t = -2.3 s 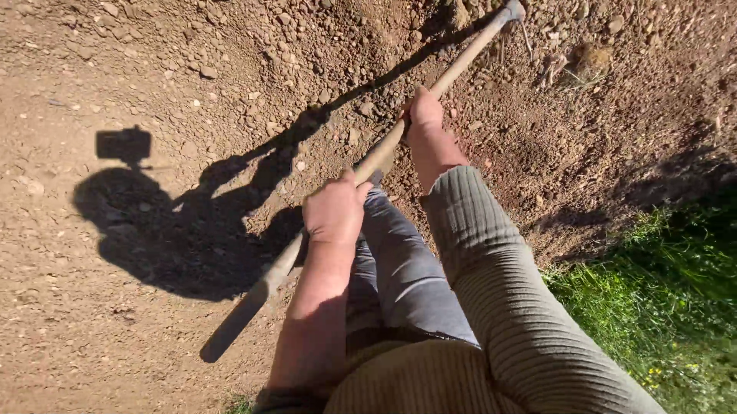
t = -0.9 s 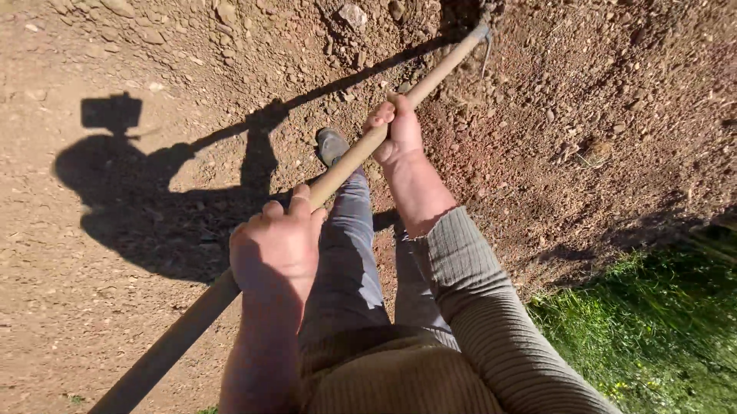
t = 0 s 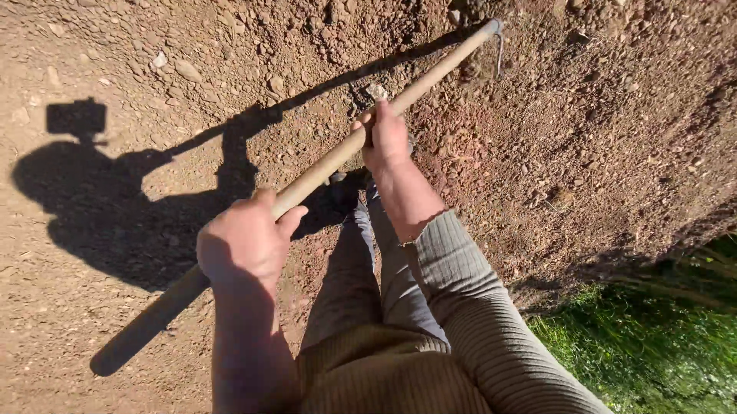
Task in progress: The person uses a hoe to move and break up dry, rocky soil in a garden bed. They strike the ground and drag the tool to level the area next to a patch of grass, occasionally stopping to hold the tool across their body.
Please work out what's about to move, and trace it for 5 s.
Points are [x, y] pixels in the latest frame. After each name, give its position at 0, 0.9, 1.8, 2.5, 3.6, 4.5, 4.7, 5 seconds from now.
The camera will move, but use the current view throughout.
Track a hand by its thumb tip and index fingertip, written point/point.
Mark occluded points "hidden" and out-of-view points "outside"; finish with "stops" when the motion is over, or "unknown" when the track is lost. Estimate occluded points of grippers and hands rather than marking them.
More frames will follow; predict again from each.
long wooden-handled hoe: [346, 149] [328, 14] hidden hidden hidden hidden hidden hidden
left hand: [303, 213]/[274, 200] [255, 153]/[198, 130] unknown
right hand: [378, 100]/[374, 107] outside outside unknown

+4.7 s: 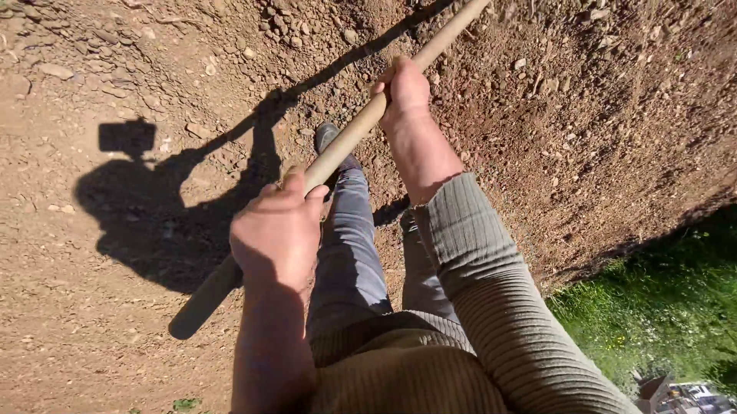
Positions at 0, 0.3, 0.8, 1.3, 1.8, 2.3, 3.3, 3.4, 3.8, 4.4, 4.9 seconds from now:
long wooden-handled hoe: [366, 118] [302, 129] outside outside hidden hidden hidden hidden hidden hidden hidden
left hand: [322, 191]/[299, 180] [234, 228]/[199, 206] [357, 15]/[323, 13] outside unknown
right hand: [392, 62]/[392, 63] [339, 51]/[342, 67] outside outside unknown

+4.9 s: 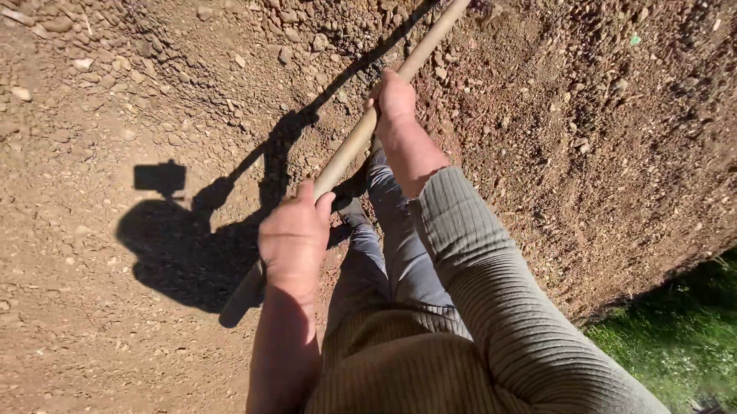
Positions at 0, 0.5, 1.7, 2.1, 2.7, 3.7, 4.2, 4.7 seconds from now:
long wooden-handled hoe: [359, 136] [360, 61] outside outside hidden hidden hidden hidden
left hand: [333, 196]/[309, 193] [306, 156]/[278, 143] outside outside unknown
right hand: [384, 72]/[381, 77] outside outside outside unknown

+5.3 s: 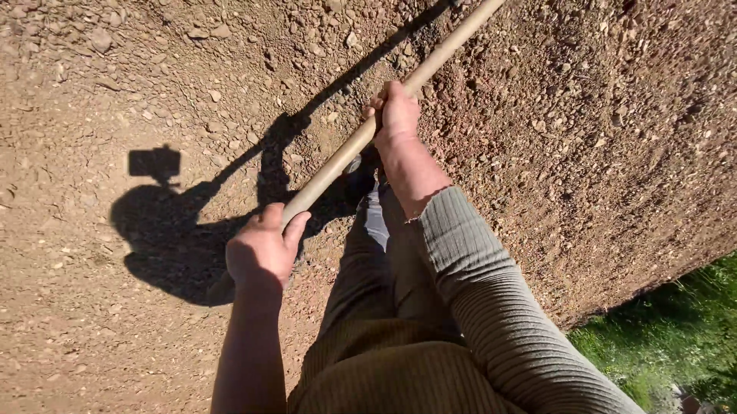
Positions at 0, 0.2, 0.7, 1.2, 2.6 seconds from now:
long wooden-handled hoe: [358, 140] [412, 85] [305, 41] outside outside
left hand: [306, 218]/[279, 209] [355, 165]/[327, 150] [226, 164]/[171, 164] outside outside
right hand: [384, 85]/[391, 89] [447, 18]/[454, 24] outside outside outside

